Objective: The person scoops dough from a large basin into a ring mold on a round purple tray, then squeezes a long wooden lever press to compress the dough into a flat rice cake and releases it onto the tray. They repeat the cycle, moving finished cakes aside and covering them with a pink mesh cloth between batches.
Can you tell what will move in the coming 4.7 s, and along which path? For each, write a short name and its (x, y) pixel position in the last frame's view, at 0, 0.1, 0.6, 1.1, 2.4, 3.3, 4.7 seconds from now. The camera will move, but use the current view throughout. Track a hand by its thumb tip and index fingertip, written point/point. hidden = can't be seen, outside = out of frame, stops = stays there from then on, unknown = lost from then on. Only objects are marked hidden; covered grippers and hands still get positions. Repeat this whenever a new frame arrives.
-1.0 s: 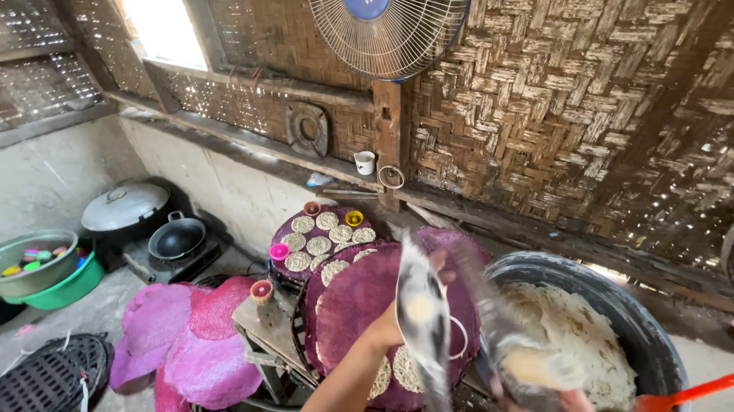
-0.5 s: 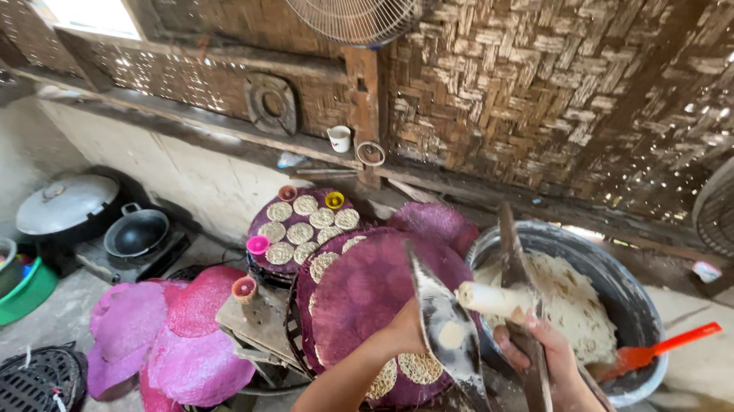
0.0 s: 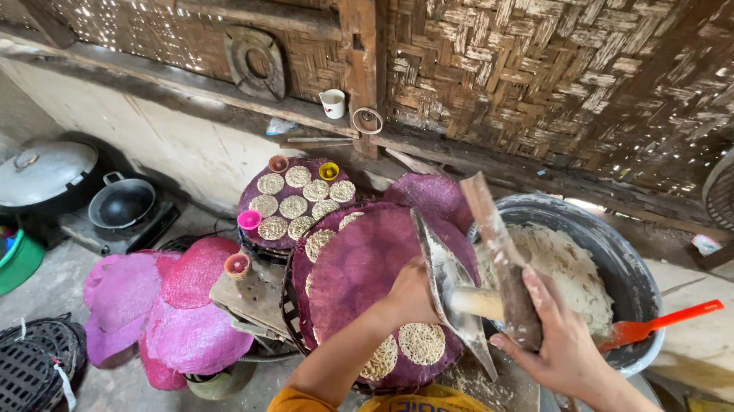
wooden press lever with plunger: (508, 275) (495, 279) (492, 287) (529, 278) (504, 298) (460, 265) (295, 357)
wooden press base with dough chamber: (454, 295) (454, 294) (452, 294) (486, 298) (482, 310) (434, 269) (272, 373)
white ring mold: (447, 303) (447, 303) (447, 303) (447, 303) (447, 303) (447, 303) (410, 294)
left hand: (458, 314)/(458, 283) (459, 311)/(458, 286) (456, 311)/(460, 259) (434, 203)/(451, 167) (398, 201)/(431, 197) (444, 279)/(438, 254) (322, 344)/(297, 314)
right hand: (498, 338)/(529, 262) (488, 340)/(515, 266) (542, 349)/(494, 329) (576, 314)/(520, 337) (535, 329)/(528, 341) (489, 292)/(474, 284) (429, 279)/(435, 276)

